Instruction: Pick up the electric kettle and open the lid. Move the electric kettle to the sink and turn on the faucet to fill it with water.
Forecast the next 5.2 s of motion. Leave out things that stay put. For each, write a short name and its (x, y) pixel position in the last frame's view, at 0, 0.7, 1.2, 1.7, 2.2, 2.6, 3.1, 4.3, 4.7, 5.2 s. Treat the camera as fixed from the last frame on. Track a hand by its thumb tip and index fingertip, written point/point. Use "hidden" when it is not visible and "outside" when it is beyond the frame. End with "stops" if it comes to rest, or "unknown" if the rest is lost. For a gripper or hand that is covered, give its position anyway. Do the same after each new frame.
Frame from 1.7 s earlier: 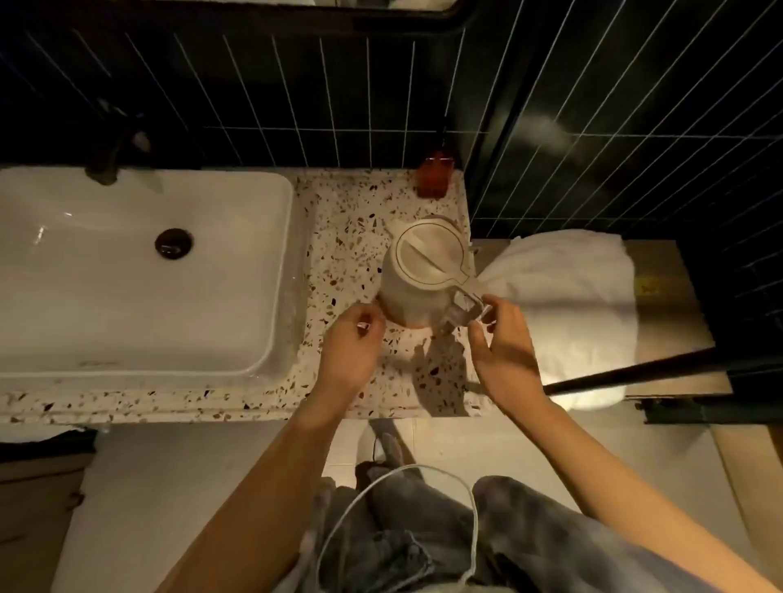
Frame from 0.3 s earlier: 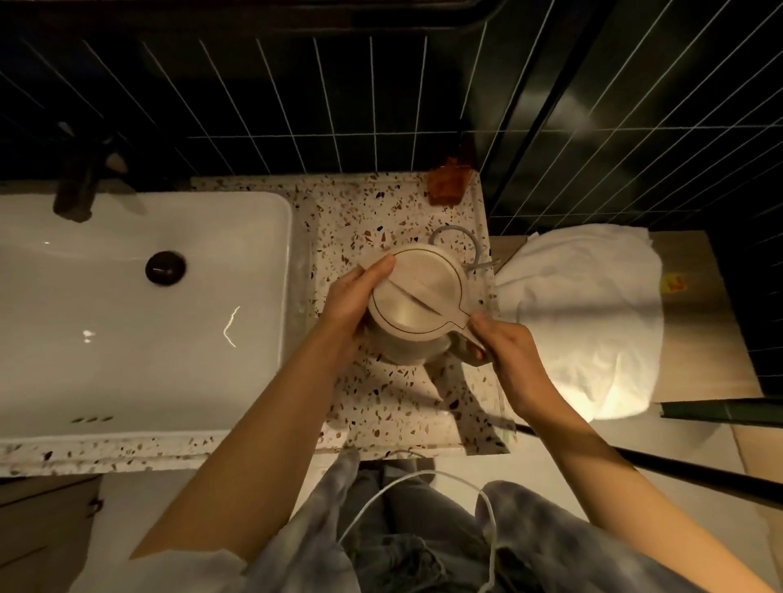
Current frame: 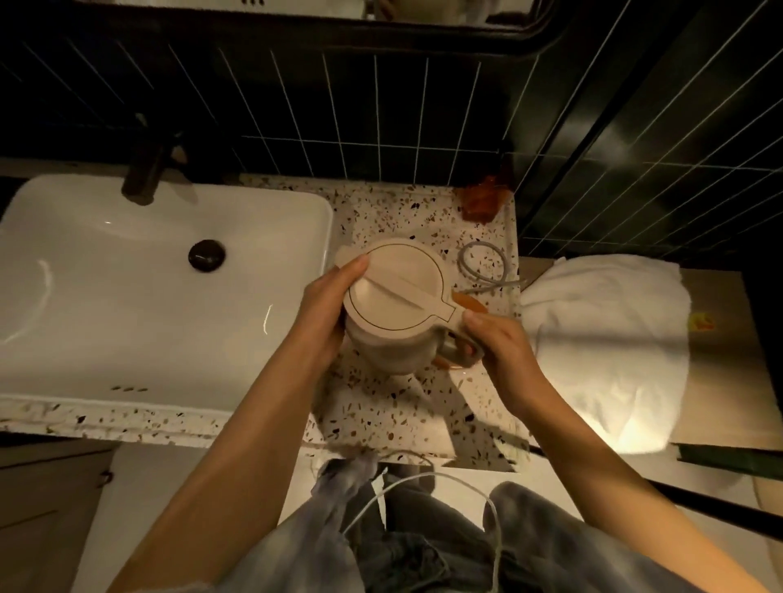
beige electric kettle: (398, 306) (201, 277) (118, 314) (88, 322) (75, 319) (59, 305) (106, 301) (131, 247) (138, 242) (158, 239)
left hand: (366, 262)/(375, 260) (181, 227)/(208, 224) (113, 263)/(130, 251) (65, 264)/(65, 229) (78, 269)/(91, 247) (69, 266)/(90, 241) (98, 249)/(108, 235) (119, 197)/(140, 205) (125, 208)/(136, 209) (134, 217)/(144, 216)
right hand: (463, 311)/(460, 352) (269, 286)/(266, 326) (191, 332)/(180, 368) (163, 334)/(161, 374) (164, 329)/(169, 365) (194, 318)/(157, 351) (193, 306)/(157, 335) (192, 217)/(178, 231) (193, 211)/(186, 230) (206, 218)/(216, 247)

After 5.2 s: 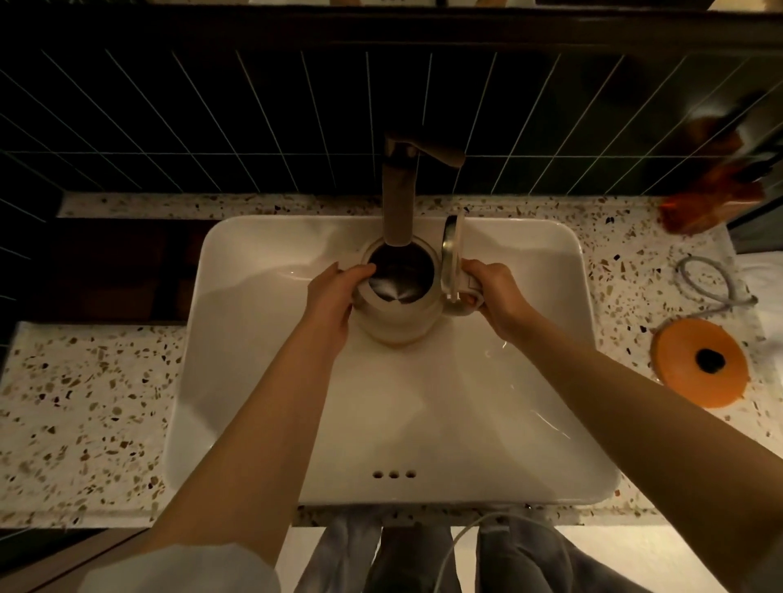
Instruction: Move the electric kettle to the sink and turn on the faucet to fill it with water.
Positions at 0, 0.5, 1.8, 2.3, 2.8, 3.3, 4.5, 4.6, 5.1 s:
left hand: (373, 267)/(364, 262) (424, 171)/(417, 109) (346, 232)/(321, 215) (344, 242)/(372, 259) (345, 242)/(372, 260) (345, 241)/(374, 258) (342, 234)/(361, 273) stops
right hand: (460, 262)/(451, 293) (468, 268)/(460, 289) (466, 263)/(469, 283) (461, 269)/(468, 287) (462, 269)/(467, 287) (462, 268)/(467, 286) (462, 255)/(453, 274) (464, 259)/(451, 274) (463, 258)/(450, 289)

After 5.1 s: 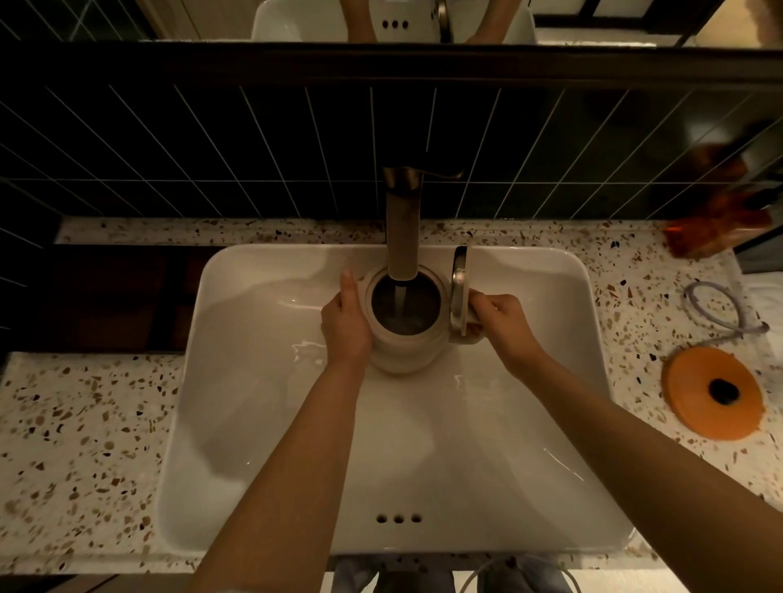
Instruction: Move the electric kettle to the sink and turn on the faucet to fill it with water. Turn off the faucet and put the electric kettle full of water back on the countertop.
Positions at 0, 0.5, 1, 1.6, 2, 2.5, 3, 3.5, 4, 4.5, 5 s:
beige electric kettle: (405, 318) (405, 318) (405, 318) (408, 317) (407, 317) (407, 316) (409, 317) (406, 319) (416, 356) (516, 432) (742, 535)
metal faucet lever: (423, 171) (423, 171) (423, 171) (423, 171) (423, 171) (428, 173) (439, 183) (431, 186) stops
left hand: (346, 269)/(364, 310) (347, 272)/(370, 307) (347, 271)/(369, 308) (341, 252)/(354, 254) (392, 206)/(395, 160) (423, 206)/(445, 156) (437, 224)/(455, 179) (345, 284)/(371, 299) (362, 326)/(380, 325) (465, 380)/(471, 378) (691, 447)/(697, 458)
right hand: (468, 290)/(456, 322) (468, 287)/(468, 321) (467, 288)/(463, 320) (469, 286)/(464, 319) (469, 283)/(466, 323) (469, 284)/(461, 313) (472, 289)/(470, 317) (470, 292)/(468, 318) (481, 331)/(488, 371) (624, 407)/(603, 462) outside

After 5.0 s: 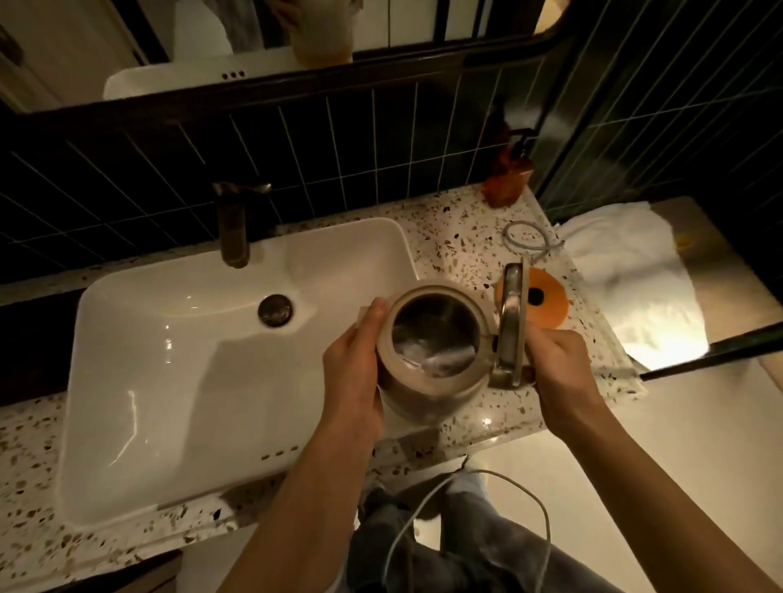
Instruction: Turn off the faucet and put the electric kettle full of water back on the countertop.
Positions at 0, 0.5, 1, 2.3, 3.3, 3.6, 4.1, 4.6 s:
beige electric kettle: (434, 350) (458, 361) (464, 363) (467, 364) (560, 306) (588, 277) (578, 270) (572, 268)
left hand: (385, 302)/(401, 311) (414, 317)/(427, 320) (501, 304)/(496, 274) (444, 353)/(442, 308) (541, 295)/(528, 278) (567, 264)/(550, 256) (567, 259)/(536, 251) (569, 255)/(536, 254)
right hand: (510, 319)/(503, 360) (531, 336)/(531, 381) (538, 337)/(531, 379) (541, 342)/(530, 380) (641, 286)/(613, 323) (652, 258)/(680, 279) (635, 253)/(655, 272) (622, 252)/(634, 269)

